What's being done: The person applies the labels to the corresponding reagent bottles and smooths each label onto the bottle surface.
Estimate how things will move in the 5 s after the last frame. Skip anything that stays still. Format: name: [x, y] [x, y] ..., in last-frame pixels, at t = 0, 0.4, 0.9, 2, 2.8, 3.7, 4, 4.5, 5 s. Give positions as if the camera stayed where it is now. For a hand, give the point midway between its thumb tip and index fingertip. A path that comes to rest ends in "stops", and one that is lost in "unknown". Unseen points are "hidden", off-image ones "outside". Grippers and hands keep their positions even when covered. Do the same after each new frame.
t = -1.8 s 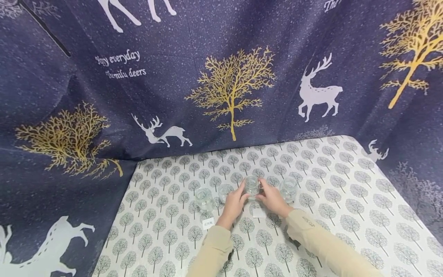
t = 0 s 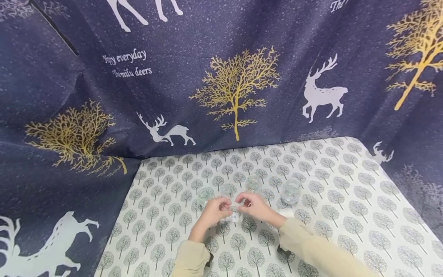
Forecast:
left hand: [231, 210] [230, 216] [230, 215] [230, 220] [232, 211] [230, 210] [232, 211] stops
right hand: [235, 208] [235, 216] [234, 216] [234, 220] [236, 216] [236, 213] [234, 209] [233, 212] [235, 215]

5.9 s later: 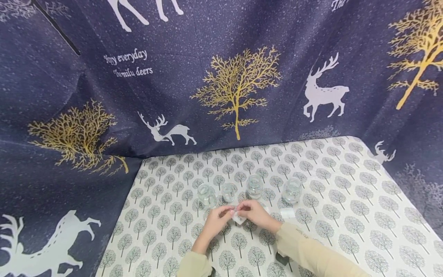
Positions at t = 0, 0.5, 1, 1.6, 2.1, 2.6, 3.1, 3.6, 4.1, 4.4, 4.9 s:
small white printed label: [239, 218] [240, 220] [240, 221] [240, 221] [240, 221] [240, 222] [241, 223] [247, 209] [249, 212] [250, 213] [246, 213]
left hand: [234, 210] [234, 211] [234, 213] [234, 214] [235, 216] [235, 218] [236, 219] [232, 210] [230, 214] [229, 210] [241, 212]
right hand: [236, 215] [236, 216] [235, 216] [236, 217] [236, 217] [236, 218] [237, 218] [244, 211] [247, 207] [245, 208] [241, 210]

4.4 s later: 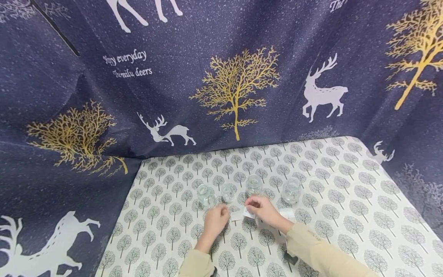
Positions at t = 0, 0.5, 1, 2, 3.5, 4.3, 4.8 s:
small white printed label: [249, 213] [245, 213] [235, 206] [229, 201] stops
left hand: [228, 211] [241, 213] [231, 209] [224, 202] [226, 194] stops
right hand: [245, 208] [240, 210] [238, 207] [232, 199] [227, 191] [233, 194] [234, 195]

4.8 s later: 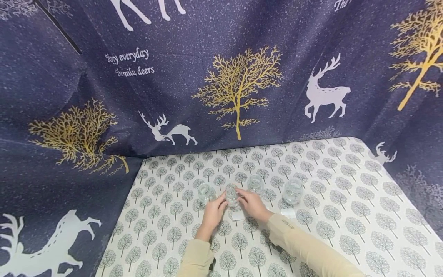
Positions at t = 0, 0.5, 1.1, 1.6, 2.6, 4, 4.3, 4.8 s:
left hand: [227, 197] [231, 197] [229, 196] [227, 196] [227, 194] [223, 197] [219, 206] [209, 216]
right hand: [235, 195] [234, 196] [234, 196] [235, 195] [231, 197] [234, 194] [234, 190] [217, 204]

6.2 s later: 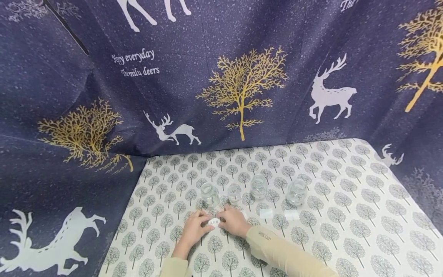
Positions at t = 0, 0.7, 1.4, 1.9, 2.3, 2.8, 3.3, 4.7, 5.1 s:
small white printed label: [214, 222] [215, 216] [214, 214] [214, 214] [215, 214] [219, 218] [219, 222] [220, 220] [224, 216]
left hand: [212, 224] [211, 216] [212, 215] [211, 215] [212, 216] [214, 215] [213, 212] [216, 219] [215, 217]
right hand: [216, 223] [219, 220] [218, 218] [215, 212] [214, 214] [215, 214] [215, 217] [217, 220] [221, 216]

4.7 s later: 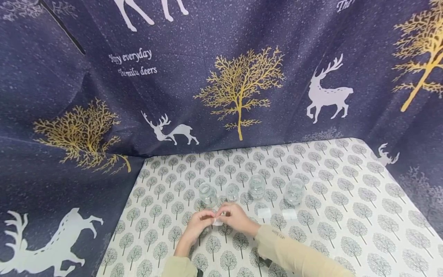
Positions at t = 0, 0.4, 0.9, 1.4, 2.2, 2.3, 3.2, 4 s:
small white printed label: [218, 220] [222, 216] [224, 216] [222, 220] [216, 213] [215, 212] [210, 205] [209, 203]
left hand: [215, 219] [213, 217] [206, 219] [215, 216] [211, 216] [210, 215] [205, 207] [200, 200]
right hand: [215, 220] [219, 216] [220, 213] [219, 217] [218, 213] [217, 213] [212, 204] [213, 199]

